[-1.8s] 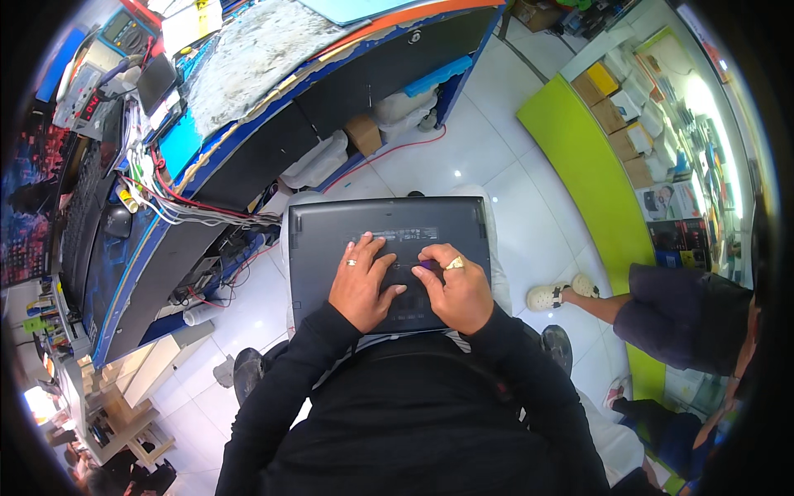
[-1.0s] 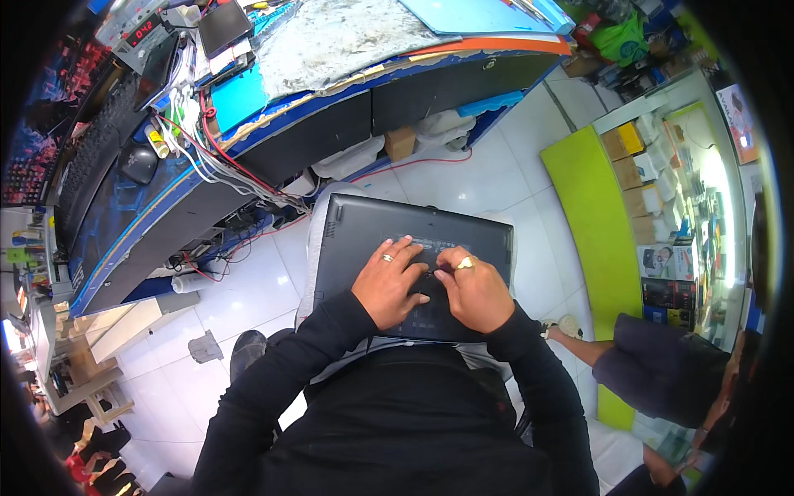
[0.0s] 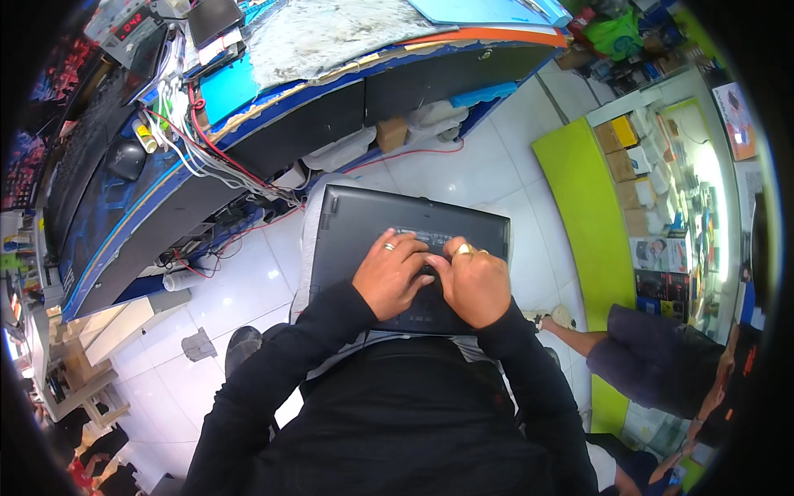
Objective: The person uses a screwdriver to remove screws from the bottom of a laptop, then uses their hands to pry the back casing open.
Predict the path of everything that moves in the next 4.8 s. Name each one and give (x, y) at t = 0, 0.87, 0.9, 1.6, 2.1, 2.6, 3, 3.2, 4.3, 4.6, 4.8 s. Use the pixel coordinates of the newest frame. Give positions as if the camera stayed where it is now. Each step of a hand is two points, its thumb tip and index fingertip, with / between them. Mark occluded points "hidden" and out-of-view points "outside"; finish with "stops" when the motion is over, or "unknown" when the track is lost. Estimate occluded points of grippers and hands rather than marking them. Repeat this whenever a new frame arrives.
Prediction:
small dark-handled screwdriver: hidden hidden hidden hidden (446, 259) (448, 260) (448, 263) (453, 263) (316, 241) hidden hidden
left hand: (425, 284)/(429, 258) (439, 279)/(445, 266) (438, 281)/(444, 267) (432, 275)/(434, 257) (410, 284)/(411, 236) (411, 284)/(412, 235) unknown
right hand: (447, 270)/(451, 260) (431, 270)/(441, 247) (431, 269)/(442, 247) (433, 268)/(445, 263) (436, 266)/(445, 254) (437, 264)/(445, 251) (443, 268)/(447, 252) (448, 268)/(452, 253) (320, 226)/(333, 219) (308, 232)/(313, 223) (310, 231)/(313, 220)

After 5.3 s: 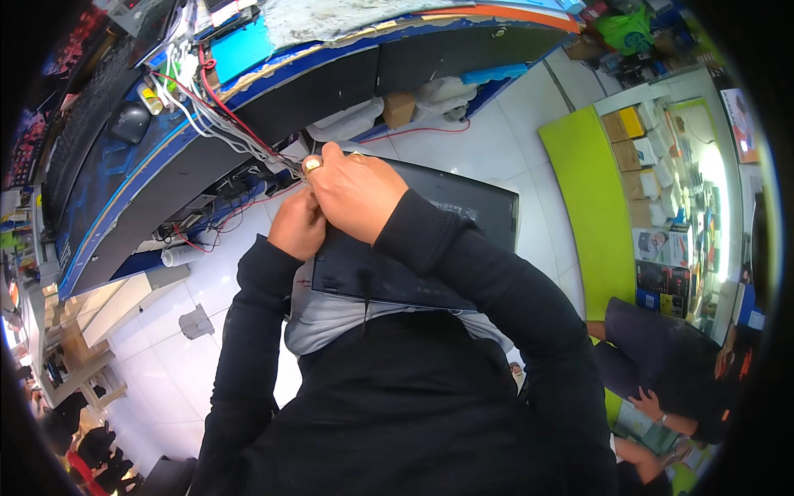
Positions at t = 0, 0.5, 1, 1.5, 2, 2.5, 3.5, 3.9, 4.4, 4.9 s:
black laptop: (416, 232) (415, 231) (414, 231) (416, 230) (414, 228) (414, 228) (431, 219) (431, 213) (432, 209) (431, 206)
small dark-handled screwdriver: hidden hidden hidden (321, 203) (325, 197) (330, 194) outside outside outside outside
left hand: (338, 207)/(336, 188) (333, 204)/(331, 189) (332, 207)/(324, 171) (336, 221)/(328, 199) (335, 218)/(332, 194) (334, 217)/(332, 201) (395, 185)/(373, 159) stops
right hand: (323, 187)/(323, 169) (322, 196)/(324, 186) (337, 199)/(338, 189) (334, 205)/(337, 197) (349, 202)/(333, 196) (346, 206)/(337, 198) outside outside outside outside

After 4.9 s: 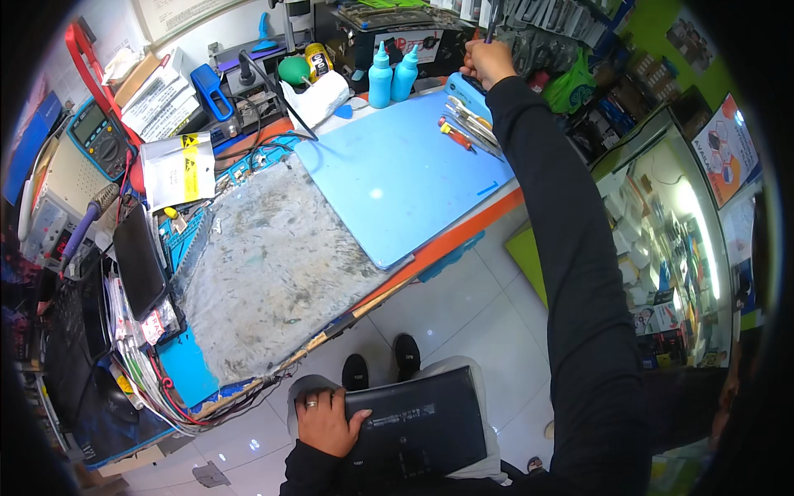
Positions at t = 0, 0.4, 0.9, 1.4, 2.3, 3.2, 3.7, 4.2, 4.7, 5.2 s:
small dark-handled screwdriver: (491, 30) (483, 31) (482, 32) (481, 28) (476, 32) (472, 32) (473, 32) (478, 33) (470, 29) (473, 28)

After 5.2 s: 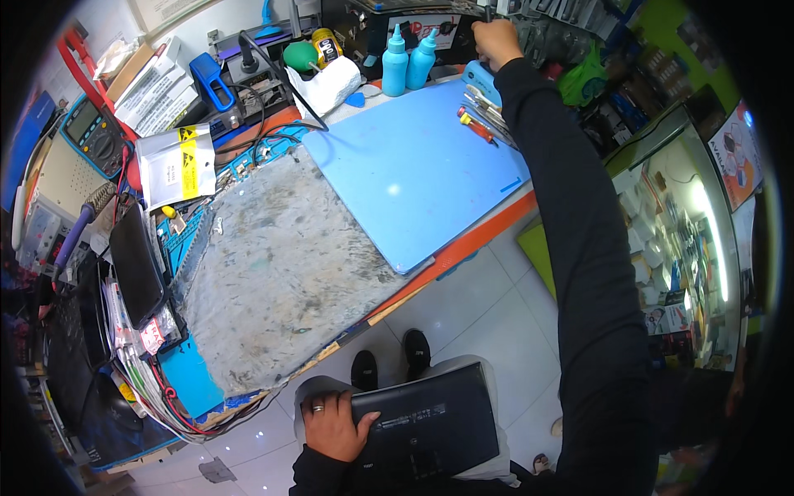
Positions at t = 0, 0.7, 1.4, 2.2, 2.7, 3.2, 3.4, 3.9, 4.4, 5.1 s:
small dark-handled screwdriver: (489, 16) (485, 17) (490, 21) (488, 18) (458, 99) (329, 255) (331, 255) (499, 28) (497, 1) hidden
right hand: (471, 23)/(475, 34) (467, 18)/(467, 33) (471, 29)/(473, 31) (472, 21)/(472, 33) (450, 123)/(450, 130) (367, 264)/(368, 257) (366, 260)/(368, 252) (485, 34)/(488, 47) (488, 3)/(491, 19) (393, 275)/(394, 256)

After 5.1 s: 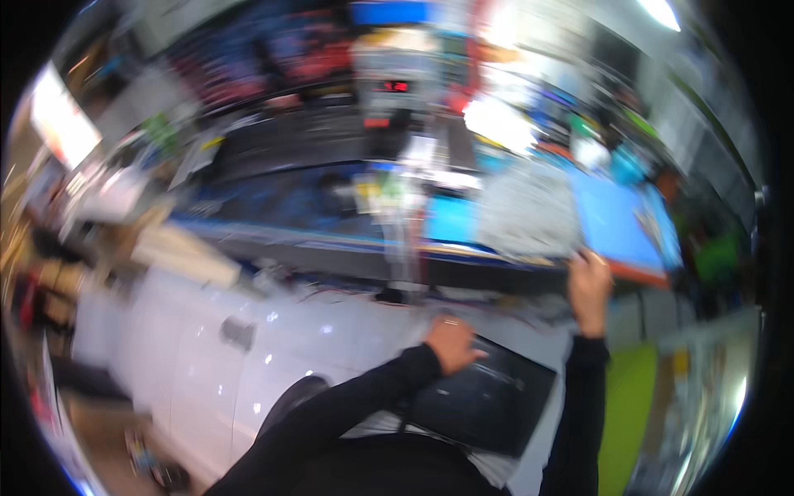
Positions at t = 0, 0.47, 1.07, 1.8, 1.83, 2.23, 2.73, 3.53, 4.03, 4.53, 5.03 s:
left hand: (482, 355)/(467, 338) (484, 352)/(474, 325) (482, 386)/(486, 343) (477, 410)/(488, 366) unknown
right hand: (577, 259)/(579, 254) (527, 370)/(530, 360) (573, 386)/(567, 384) (559, 399)/(555, 395) (560, 399)/(555, 394) (562, 408)/(559, 403) (563, 463)/(579, 450) (526, 477)/(546, 473) (523, 475)/(530, 480) (517, 483)/(529, 479) (529, 480)/(536, 484)

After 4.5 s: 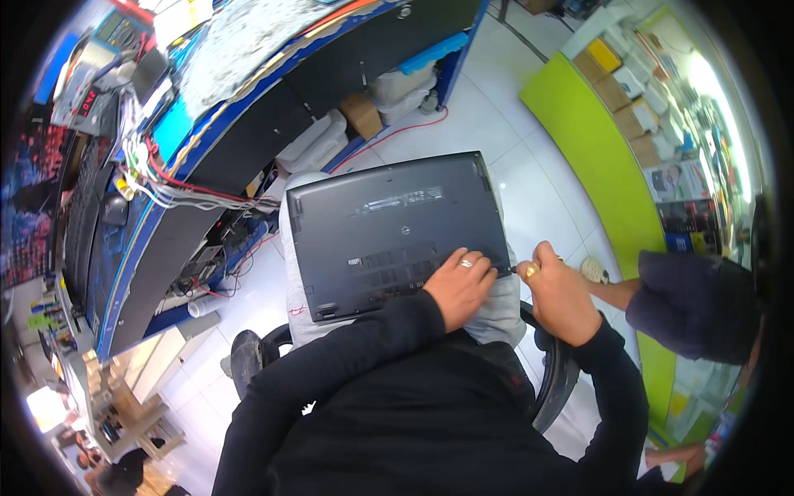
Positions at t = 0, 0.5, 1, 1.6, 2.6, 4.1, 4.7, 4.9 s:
small dark-handled screwdriver: (515, 269) (527, 269) (519, 270) (522, 269) (538, 259) (315, 314) hidden hidden
left hand: (485, 297)/(492, 267) (492, 281)/(505, 258) (489, 285)/(500, 255) (488, 285)/(501, 255) (231, 89)/(226, 91) (332, 319)/(321, 308) stops
right hand: (518, 286)/(529, 271) (530, 273)/(543, 270) (530, 278)/(536, 264) (530, 275)/(530, 270) (544, 265)/(547, 260) (332, 318)/(314, 308) (338, 327)/(333, 319) (316, 340)/(321, 337)

